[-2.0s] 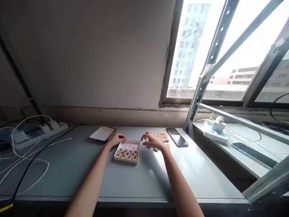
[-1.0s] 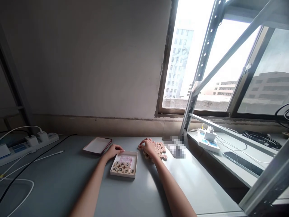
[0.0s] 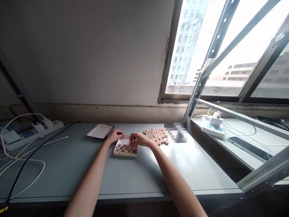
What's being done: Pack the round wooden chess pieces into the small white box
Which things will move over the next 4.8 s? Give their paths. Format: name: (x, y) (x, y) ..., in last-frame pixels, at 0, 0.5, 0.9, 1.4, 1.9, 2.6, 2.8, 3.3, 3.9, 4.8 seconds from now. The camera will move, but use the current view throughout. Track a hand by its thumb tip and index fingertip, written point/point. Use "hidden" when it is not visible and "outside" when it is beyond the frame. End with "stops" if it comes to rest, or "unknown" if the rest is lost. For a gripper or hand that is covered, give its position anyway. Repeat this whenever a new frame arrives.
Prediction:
round wooden chess piece: (134, 152) (145, 132) hidden hidden hidden hidden hidden hidden hidden hidden
round wooden chess piece: (130, 148) (130, 148) (130, 148) (133, 145) (144, 137) hidden hidden hidden hidden hidden
round wooden chess piece: (128, 151) (128, 151) (128, 151) (128, 151) (128, 151) (128, 151) (125, 146) (143, 136) hidden hidden
round wooden chess piece: (124, 146) (124, 146) (124, 146) (124, 146) (124, 146) (124, 146) (124, 146) (124, 146) (121, 150) (141, 133)
right hand: (132, 146)/(130, 142) (143, 134)/(145, 131) (132, 138)/(132, 137) (132, 145)/(133, 143) (143, 136)/(143, 132) (128, 146)/(128, 143) (127, 150)/(127, 147) (143, 140)/(144, 139) (128, 153)/(123, 148) (140, 133)/(139, 131)

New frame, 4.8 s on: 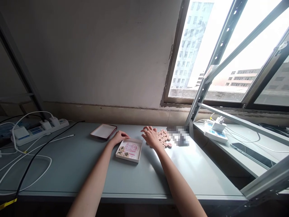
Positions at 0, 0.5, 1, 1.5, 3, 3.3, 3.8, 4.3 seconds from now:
round wooden chess piece: (126, 154) (124, 152) (146, 135) hidden hidden hidden hidden hidden
round wooden chess piece: (120, 153) (120, 153) (120, 153) (120, 153) (121, 152) (140, 136) hidden hidden
right hand: (143, 135)/(141, 133) (130, 157)/(126, 151) (144, 135)/(145, 134) (133, 148)/(129, 144) (121, 156)/(119, 152) (137, 139)/(138, 137) (138, 143)/(135, 139) unknown

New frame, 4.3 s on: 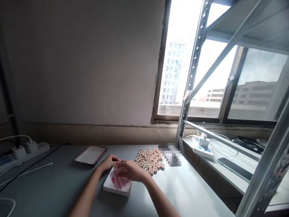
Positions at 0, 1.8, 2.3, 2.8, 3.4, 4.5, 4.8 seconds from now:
folded red-printed plastic sheet: hidden hidden hidden (145, 200) (117, 169) (113, 178) (113, 178)

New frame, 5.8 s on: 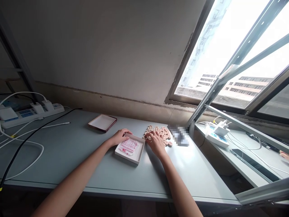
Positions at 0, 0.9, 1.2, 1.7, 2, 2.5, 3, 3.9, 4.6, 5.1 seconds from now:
small white box: (130, 149) (134, 159) (135, 158) (135, 158) (135, 158) (135, 158) (135, 158) (133, 155) (133, 154) (131, 154)
round wooden chess piece: (149, 138) (134, 144) (131, 143) (131, 142) (130, 142) hidden hidden hidden hidden hidden
round wooden chess piece: hidden hidden hidden (148, 138) (148, 137) (138, 144) (136, 145) hidden hidden hidden
round wooden chess piece: hidden hidden hidden hidden hidden hidden (152, 140) (138, 144) hidden hidden
round wooden chess piece: hidden hidden hidden hidden hidden hidden hidden hidden (149, 138) (144, 144)
left hand: (129, 137)/(132, 136) (134, 136)/(132, 141) (135, 136)/(131, 141) (136, 145)/(133, 142) (136, 144)/(133, 142) (135, 143)/(136, 143) (139, 145)/(140, 142) (136, 142)/(137, 141) (141, 145)/(140, 141) (141, 144)/(140, 141)
right hand: (146, 139)/(146, 137) (134, 144)/(134, 141) (136, 143)/(134, 140) (147, 138)/(146, 135) (144, 137)/(144, 134) (137, 147)/(135, 143) (152, 141)/(149, 140) (140, 145)/(140, 142) (149, 138)/(147, 136) (143, 145)/(142, 142)

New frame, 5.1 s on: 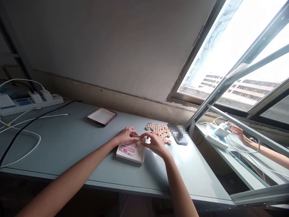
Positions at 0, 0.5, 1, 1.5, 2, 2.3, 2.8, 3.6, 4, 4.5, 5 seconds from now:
round wooden chess piece: hidden hidden (153, 138) (125, 138) (122, 140) stops
round wooden chess piece: hidden hidden hidden hidden hidden (147, 130) (129, 141) (130, 142) (127, 141) stops
round wooden chess piece: hidden hidden hidden hidden hidden hidden hidden hidden hidden (148, 131) (142, 132)
left hand: (139, 139)/(139, 136) (139, 139)/(138, 136) (132, 132)/(131, 132) (128, 132)/(126, 133) (129, 133)/(130, 132) (131, 134)/(131, 133) (130, 134)/(128, 134) (129, 135)/(130, 134) (130, 137)/(130, 134) (130, 141)/(130, 135) (130, 141)/(130, 135)
right hand: (142, 141)/(141, 138) (141, 138)/(142, 142) (153, 140)/(152, 138) (125, 143)/(125, 141) (139, 130)/(137, 126) (148, 131)/(146, 129) (130, 142)/(129, 139) (130, 144)/(130, 140) (134, 139)/(130, 136) (148, 131)/(145, 127) (144, 132)/(142, 128)

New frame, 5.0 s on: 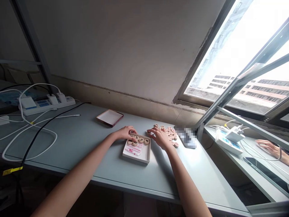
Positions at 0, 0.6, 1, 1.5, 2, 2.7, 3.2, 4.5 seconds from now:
small white box: (137, 149) (137, 149) (137, 149) (137, 149) (137, 149) (138, 143) stops
round wooden chess piece: (149, 134) (140, 142) (139, 143) (141, 141) stops
round wooden chess piece: hidden hidden hidden hidden (161, 138) (147, 138) stops
round wooden chess piece: hidden hidden hidden hidden hidden hidden (157, 127) (130, 142)
left hand: (137, 142)/(137, 136) (137, 141)/(138, 136) (137, 141)/(137, 136) (136, 134)/(135, 134) (133, 131)/(131, 131) (141, 138)/(140, 133) (132, 128)/(125, 130) (135, 141)/(138, 131)
right hand: (150, 134)/(148, 130) (141, 146)/(141, 142) (141, 146)/(140, 142) (146, 143)/(148, 142) (158, 139)/(160, 138) (147, 139)/(147, 141) (158, 127)/(157, 126) (159, 135)/(159, 132)

